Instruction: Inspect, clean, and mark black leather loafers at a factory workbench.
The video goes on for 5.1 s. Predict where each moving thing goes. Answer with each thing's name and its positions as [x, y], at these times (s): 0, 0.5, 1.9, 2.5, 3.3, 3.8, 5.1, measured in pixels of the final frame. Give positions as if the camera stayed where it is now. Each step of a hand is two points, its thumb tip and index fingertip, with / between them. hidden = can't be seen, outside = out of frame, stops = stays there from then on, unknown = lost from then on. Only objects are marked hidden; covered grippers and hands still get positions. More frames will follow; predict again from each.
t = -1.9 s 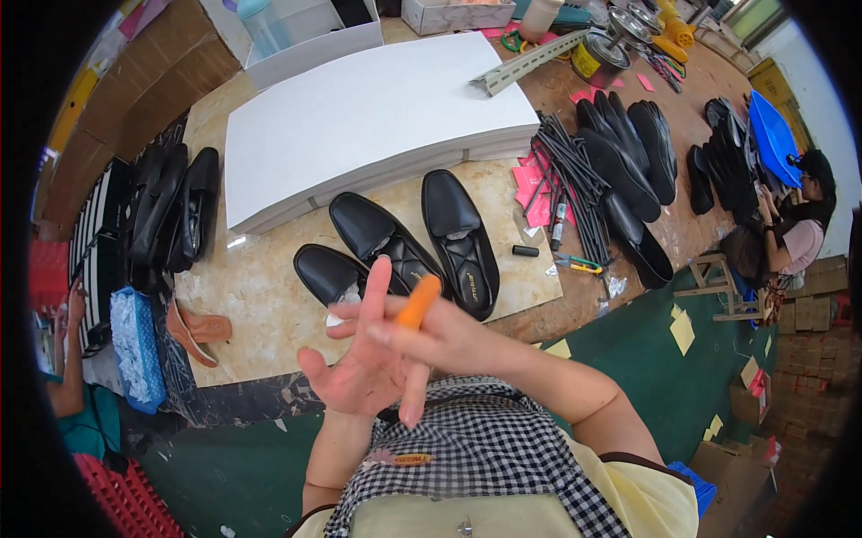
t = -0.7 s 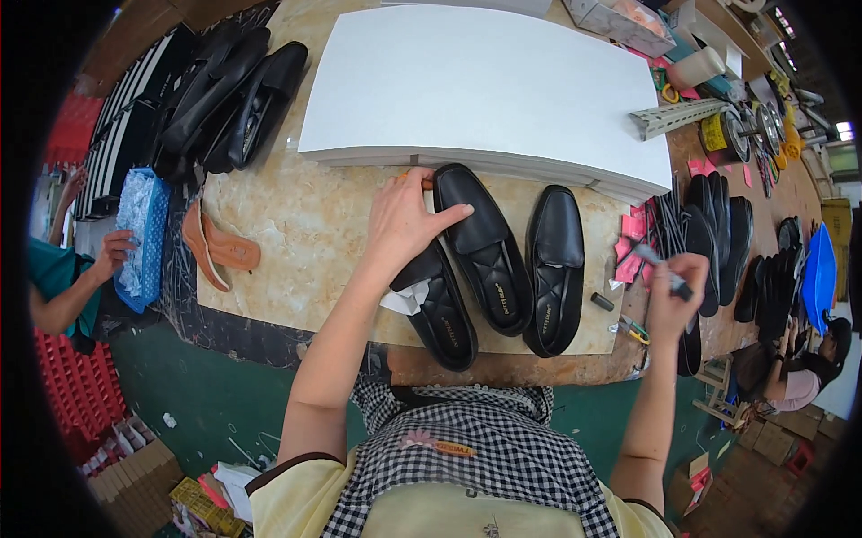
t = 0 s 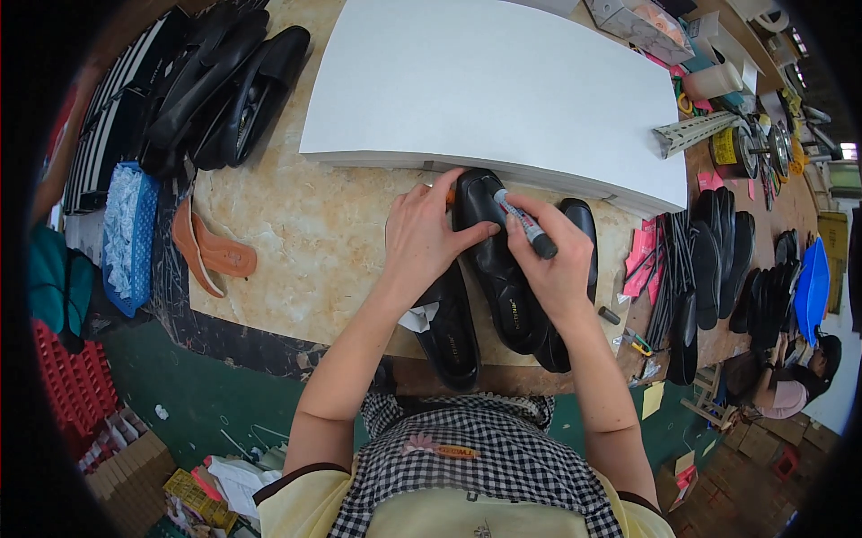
black leather loafer: [447, 330] [447, 330] [429, 302] [504, 305] [478, 252] [467, 245] [392, 273]
black leather loafer: [496, 261] [499, 267] [525, 281] stops
marker pen: [523, 222] [545, 228] [655, 310] stops
thin black plastic stick: hidden hidden hidden [699, 305] [688, 242] [507, 295] hidden
left hand: [481, 229]/[458, 174] [484, 237]/[456, 180] [374, 297]/[379, 272] [367, 280]/[476, 283] [422, 242]/[490, 234] [407, 251]/[473, 232] [360, 282]/[383, 273]
right hand: [506, 223]/[510, 200] [528, 228]/[537, 206] [653, 308]/[658, 315] [710, 307]/[708, 299] [681, 253]/[688, 239] [523, 349]/[516, 313] [594, 285]/[600, 264]

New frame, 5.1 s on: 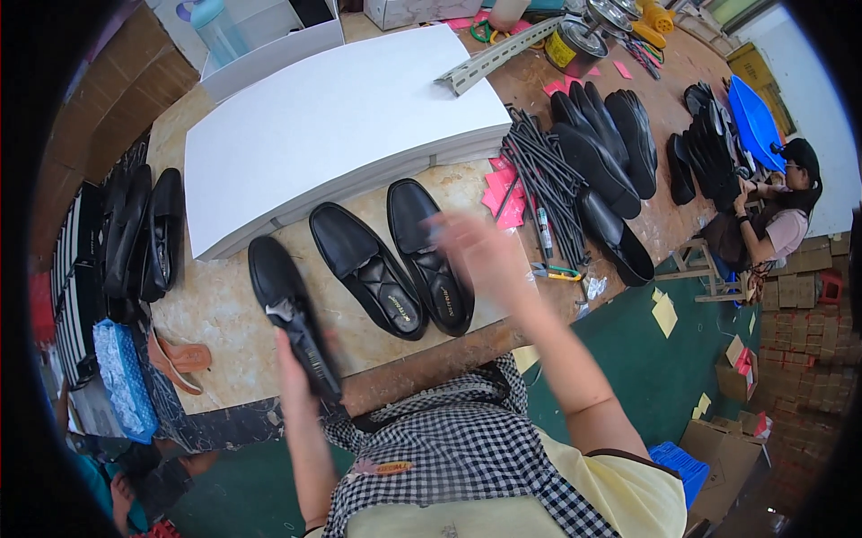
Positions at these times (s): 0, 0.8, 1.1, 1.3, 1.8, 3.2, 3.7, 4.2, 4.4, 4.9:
black leather loafer: [294, 316] [259, 326] stops
black leather loafer: [366, 270] [302, 268] [300, 268] [302, 278] [325, 301] [259, 349] stops
black leather loafer: [428, 256] [428, 256] [428, 256] [428, 256] [428, 256] [331, 259] [340, 268] [335, 271] [336, 272] [347, 270]
thin black plastic stick: hidden [369, 286] [354, 292] [349, 291] hidden hidden hidden hidden hidden hidden
left hand: [275, 333]/[295, 320] [293, 288]/[329, 268] [306, 290]/[326, 271] [309, 306]/[329, 280] [300, 317]/[295, 298] [295, 291]/[341, 262] [300, 305]/[350, 274] [301, 303]/[355, 276] [300, 305]/[357, 278] [313, 307]/[371, 279]
right hand: [448, 241]/[446, 220] [417, 326]/[405, 289] [390, 327]/[372, 304] [370, 323]/[364, 300] [471, 246]/[465, 227] [393, 317]/[382, 293] [385, 316]/[375, 291] [391, 320]/[381, 301] [388, 317]/[381, 299] [372, 305]/[371, 281]

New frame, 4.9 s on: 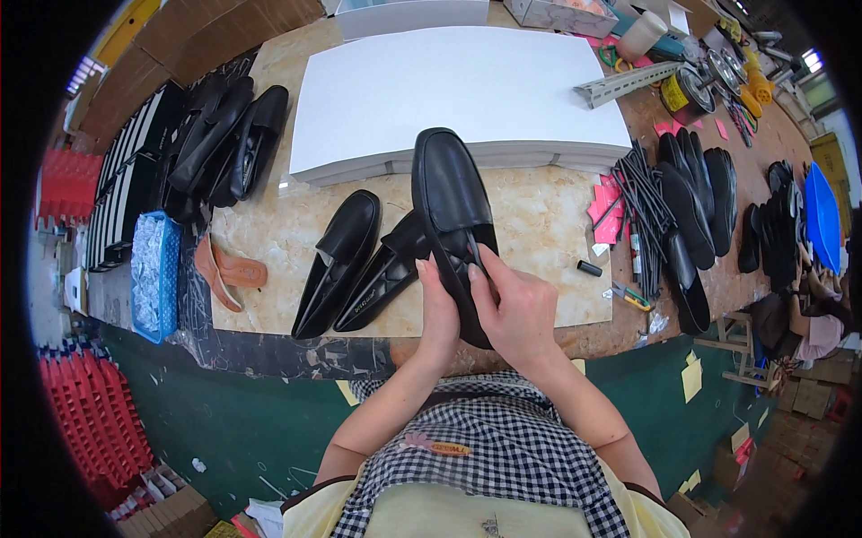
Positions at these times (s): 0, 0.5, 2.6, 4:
black leather loafer: [455, 231] [465, 272] hidden hidden
black leather loafer: hidden hidden [647, 185] [465, 230]
yellow-green thread snips: [630, 296] [630, 296] hidden [532, 276]
left hand: [409, 257]/[470, 248] [445, 311]/[435, 274] [585, 268]/[568, 187] [440, 246]/[430, 208]
right hand: [475, 270]/[480, 247] [541, 290]/[537, 264] [674, 242]/[693, 204] [515, 289]/[514, 245]

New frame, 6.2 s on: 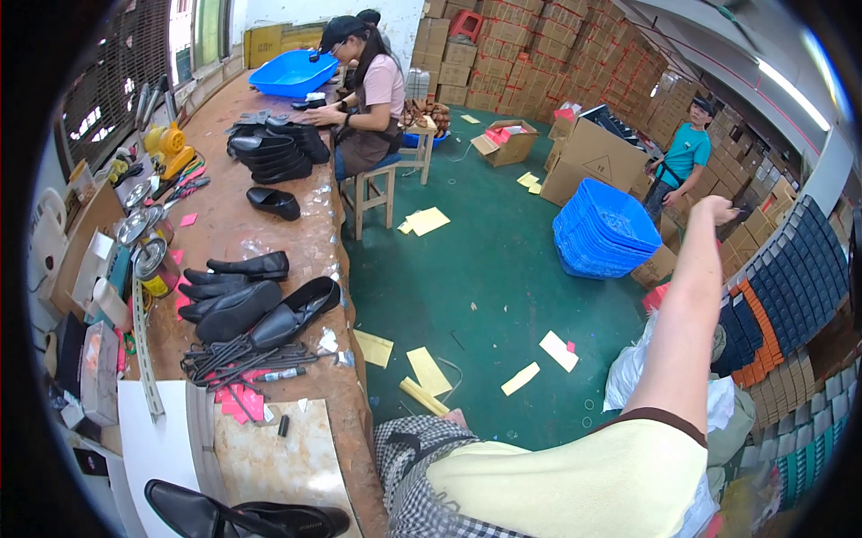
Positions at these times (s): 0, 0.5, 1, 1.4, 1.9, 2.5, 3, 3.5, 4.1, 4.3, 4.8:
black leather loafer: [209, 515] outside outside outside stops
black leather loafer: [290, 521] [290, 521] [290, 521] [285, 514] outside outside stops
marker pen: [240, 442] [240, 442] [240, 442] [240, 442] [262, 398] [278, 367] [265, 491] [270, 509] [244, 418] hidden hidden
black marker cap: [283, 426] [283, 426] [283, 426] [283, 426] [336, 493] [307, 438] [307, 438] [307, 438] [307, 438] hidden hidden
yellow-green thread snips: hidden [327, 351] [275, 402] stops
left hand: [247, 534]/[242, 515] outside outside [289, 536]/outside outside [334, 513]/[313, 512] [357, 483]/[305, 489] [356, 479]/[305, 486] [354, 484]/[299, 487] [329, 497]/[285, 494] [285, 441]/[284, 434]
right hand: [724, 200]/[729, 206] [339, 353]/[320, 334] outside outside [341, 482]/[317, 482] [288, 368]/[284, 359] [271, 488]/[253, 488] [272, 501]/[259, 498] [260, 438]/[244, 433] [294, 407]/[270, 390] [328, 457]/[313, 446]

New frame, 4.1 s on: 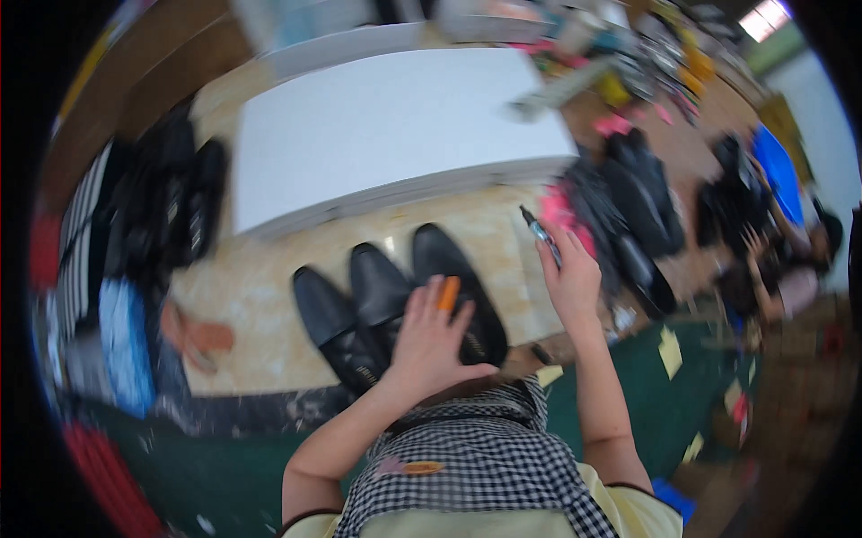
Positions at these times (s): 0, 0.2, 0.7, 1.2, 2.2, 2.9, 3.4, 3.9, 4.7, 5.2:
white stuffing paper sheet: hidden hidden hidden hidden hidden hidden hidden [326, 139] [507, 306] [509, 324]
left hand: [491, 371]/[469, 302] [473, 345]/[465, 291] [520, 282]/[522, 277] [545, 281]/[548, 278] [482, 348]/[519, 348] [423, 433]/[448, 435] [376, 354]/[340, 323] [430, 133]/[405, 108] [522, 416]/[524, 402] [521, 286]/[529, 272]
right hand: [526, 257]/[526, 235] [552, 286]/[567, 258] [498, 325]/[509, 308] [555, 281]/[578, 263] [534, 380]/[520, 336] [433, 435]/[422, 418] [506, 301]/[506, 269] unknown

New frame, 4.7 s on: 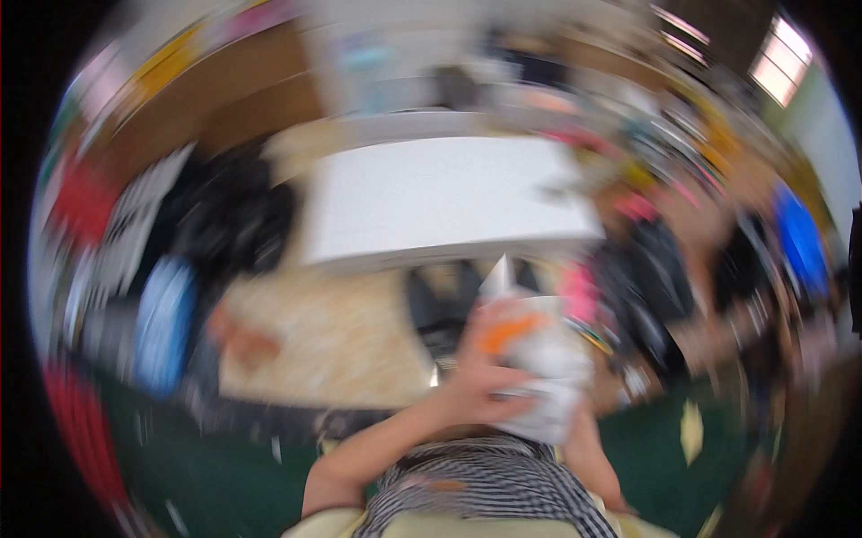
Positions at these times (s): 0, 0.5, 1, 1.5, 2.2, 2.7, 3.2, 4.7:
white stuffing paper sheet: [536, 356] [535, 375] [595, 391] [595, 397] [592, 396] [592, 398] [588, 394] [524, 326]
left hand: [535, 450]/[539, 437] [550, 343]/[558, 336] [498, 325]/[529, 280] [490, 307]/[527, 269] [494, 309]/[526, 269] [500, 312]/[538, 277] [514, 306]/[544, 285] [510, 321]/[538, 277]
right hand: [487, 395]/[479, 359] [509, 402]/[563, 365] [579, 405]/[616, 378] [579, 403]/[615, 381] [575, 405]/[613, 381] [577, 405]/[614, 383] [570, 406]/[609, 381] [528, 327]/[542, 291]

